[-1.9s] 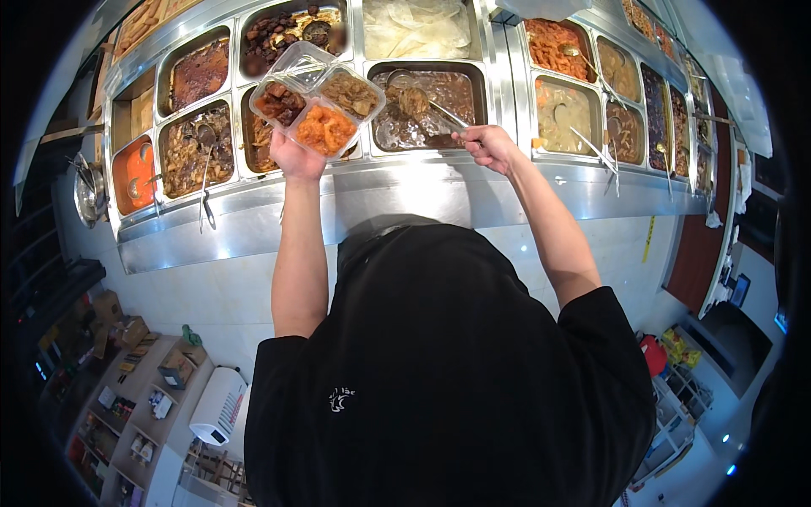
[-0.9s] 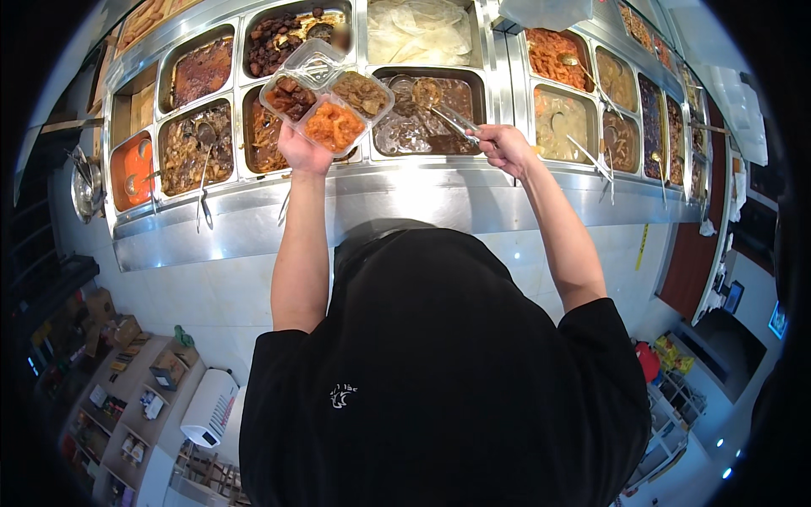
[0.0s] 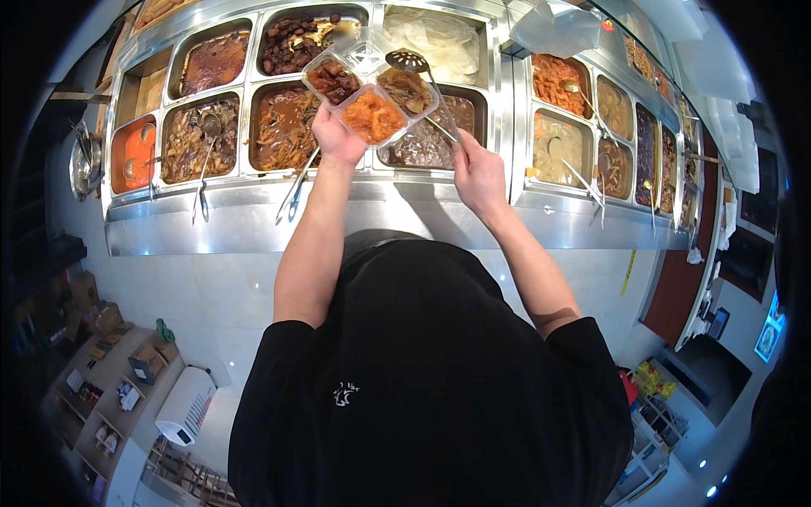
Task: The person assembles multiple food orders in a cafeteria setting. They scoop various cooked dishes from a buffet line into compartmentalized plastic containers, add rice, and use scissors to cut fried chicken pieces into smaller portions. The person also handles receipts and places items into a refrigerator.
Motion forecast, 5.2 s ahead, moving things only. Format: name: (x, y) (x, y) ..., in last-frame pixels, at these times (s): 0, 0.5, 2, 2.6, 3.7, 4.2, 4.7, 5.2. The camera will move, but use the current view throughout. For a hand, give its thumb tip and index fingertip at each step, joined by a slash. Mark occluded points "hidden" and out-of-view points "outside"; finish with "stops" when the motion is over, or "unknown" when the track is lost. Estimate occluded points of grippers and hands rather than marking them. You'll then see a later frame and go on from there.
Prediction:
clear compartment container with three dishes: (369, 85) (368, 84) (467, 167) (593, 246) (650, 328) (644, 363) (632, 386) (638, 386)
clear plastic lid: hidden hidden hidden hidden (561, 464) (539, 464) (528, 461) (620, 426)
left hand: (329, 98)/(355, 81) (329, 97)/(354, 80) (425, 144)/(461, 153) (594, 227)/(597, 241) (657, 319)/(651, 329) (651, 357)/(645, 364) (640, 379)/(636, 387) (650, 372)/(639, 385)
right hand: (457, 147)/(454, 130) (467, 163)/(469, 142) (471, 255)/(480, 248) (500, 323)/(497, 322) (557, 464)/(550, 468) (537, 458)/(523, 471) (521, 468)/(512, 470) (617, 434)/(616, 434)

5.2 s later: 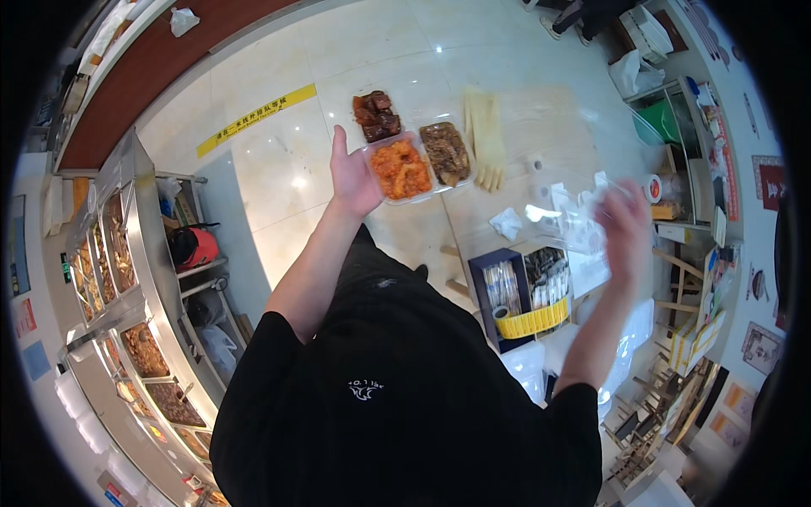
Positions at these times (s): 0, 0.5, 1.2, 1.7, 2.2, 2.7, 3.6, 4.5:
clear compartment container with three dishes: (412, 139) (330, 44) outside outside outside outside outside outside
clear plastic lid: (580, 210) (328, 29) outside outside outside outside outside outside
left hand: (336, 129)/(404, 131) (287, 47)/(332, 43) outside outside outside outside outside outside
right hand: (614, 200)/(619, 182) (351, 24)/(363, 15) outside outside outside outside outside outside

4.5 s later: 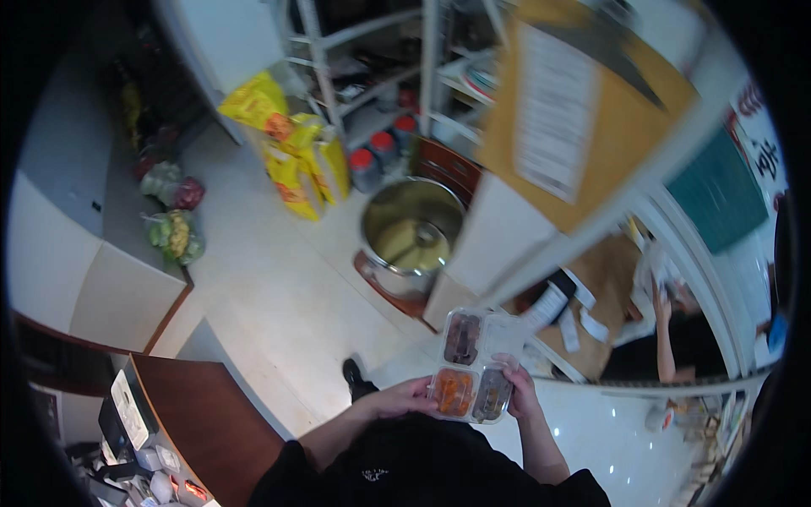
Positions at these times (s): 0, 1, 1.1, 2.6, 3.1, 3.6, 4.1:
clear compartment container with three dishes: (479, 365) (294, 108) (296, 104) outside outside outside hidden
clear plastic lid: (479, 363) (295, 106) (297, 103) outside outside outside hidden
left hand: (437, 399)/(453, 377) (265, 129)/(278, 122) (267, 122)/(280, 115) outside outside outside outside
right hand: (507, 371)/(495, 357) (307, 119)/(312, 113) (308, 114)/(313, 108) outside outside outside (400, 31)/(407, 21)

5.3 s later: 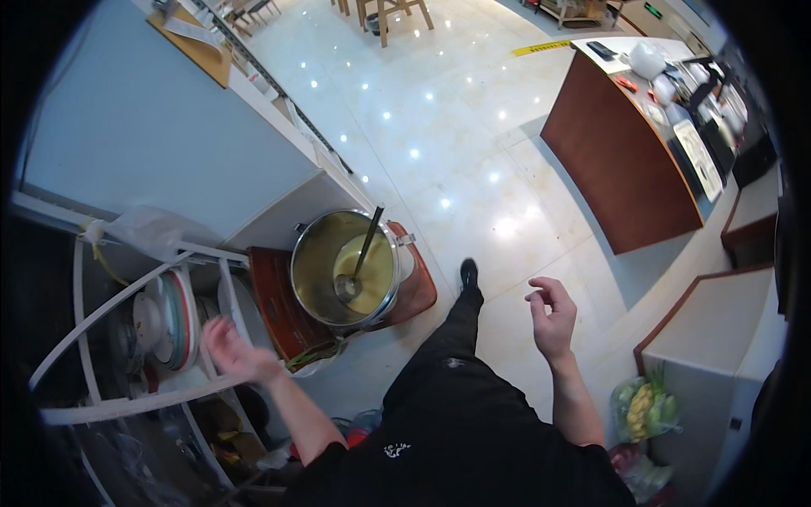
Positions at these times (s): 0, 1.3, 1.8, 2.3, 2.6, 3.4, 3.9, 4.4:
long printed paper receipt: hidden (343, 117) (336, 87) (334, 84) (325, 97) (316, 95) (333, 84) (369, 17)
left hand: (229, 332)/(222, 322) (334, 119)/(334, 119) (311, 113)/(310, 114) (304, 109)/(306, 109) (301, 107)/(302, 108) (304, 94)/(307, 94) (307, 93)/(313, 93) (352, 29)/(347, 30)
right hand: (537, 295)/(535, 285) (361, 70)/(359, 77) (352, 68)/(348, 71) (358, 59)/(352, 62) (335, 76)/(325, 76) (310, 89)/(312, 95) (335, 77)/(337, 82) (387, 2)/(388, 4)

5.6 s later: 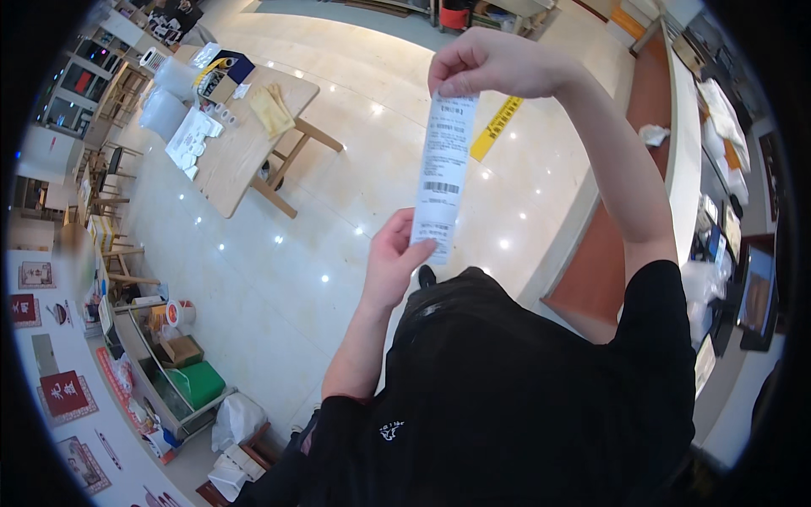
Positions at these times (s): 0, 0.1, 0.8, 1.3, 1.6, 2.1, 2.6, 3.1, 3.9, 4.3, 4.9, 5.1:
long printed paper receipt: (445, 171) (427, 154) (197, 297) (137, 320) (118, 305) (104, 296) (90, 258) (97, 256) (71, 270) (76, 260) (77, 205) (83, 166)
left hand: (429, 241)/(426, 213) (426, 208)/(433, 177) (201, 290)/(198, 282) (138, 314)/(138, 310) (117, 302)/(118, 299) (103, 290)/(104, 290) (87, 253)/(89, 252) (97, 247)/(100, 251) (73, 267)/(78, 267) (77, 258)/(82, 258) (80, 200)/(80, 203) (83, 168)/(87, 168)
right hand: (442, 94)/(444, 98) (413, 83)/(415, 88) (197, 213)/(201, 217) (179, 239)/(183, 241) (145, 225)/(147, 227) (147, 212)/(150, 213) (159, 192)/(158, 193) (104, 177)/(105, 177) (112, 231)/(115, 223) (100, 233)/(105, 231) (76, 179)/(80, 175) (79, 168)/(83, 164)

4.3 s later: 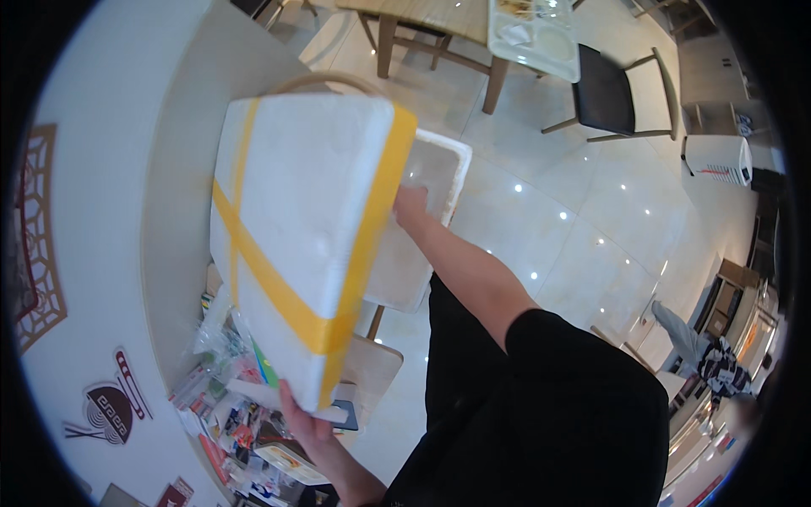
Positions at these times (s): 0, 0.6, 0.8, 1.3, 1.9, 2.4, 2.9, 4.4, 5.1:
long printed paper receipt: (279, 399) (555, 218) (690, 290) (725, 296) (759, 266) (777, 280) (769, 298) (733, 387) (728, 400)
white foam box lid with yellow tape: (304, 234) (350, 249) (350, 249) (350, 249) (350, 249) (350, 249) (350, 249) hidden hidden
clear compartment container with white rice: hidden (634, 374) (656, 385) (701, 337) (752, 270) (773, 271) (773, 279) (745, 367) (738, 381)
clear plastic lid: hidden (637, 373) (658, 384) (701, 337) (752, 271) (772, 272) (773, 279) (746, 366) (744, 389)
left hand: (278, 384)/(290, 363) (572, 258)/(557, 249) (680, 319)/(664, 311) (717, 309)/(708, 312) (756, 269)/(753, 271) (774, 280)/(771, 280) (769, 291)/(767, 291) (738, 378)/(737, 377) (730, 394)/(729, 394)
right hand: (388, 181)/(400, 187) (655, 383)/(667, 340) (668, 394)/(678, 363) (710, 363)/(711, 343) (754, 290)/(750, 281) (771, 281)/(767, 277) (771, 293)/(767, 294) (737, 383)/(735, 381) (742, 391)/(740, 394)

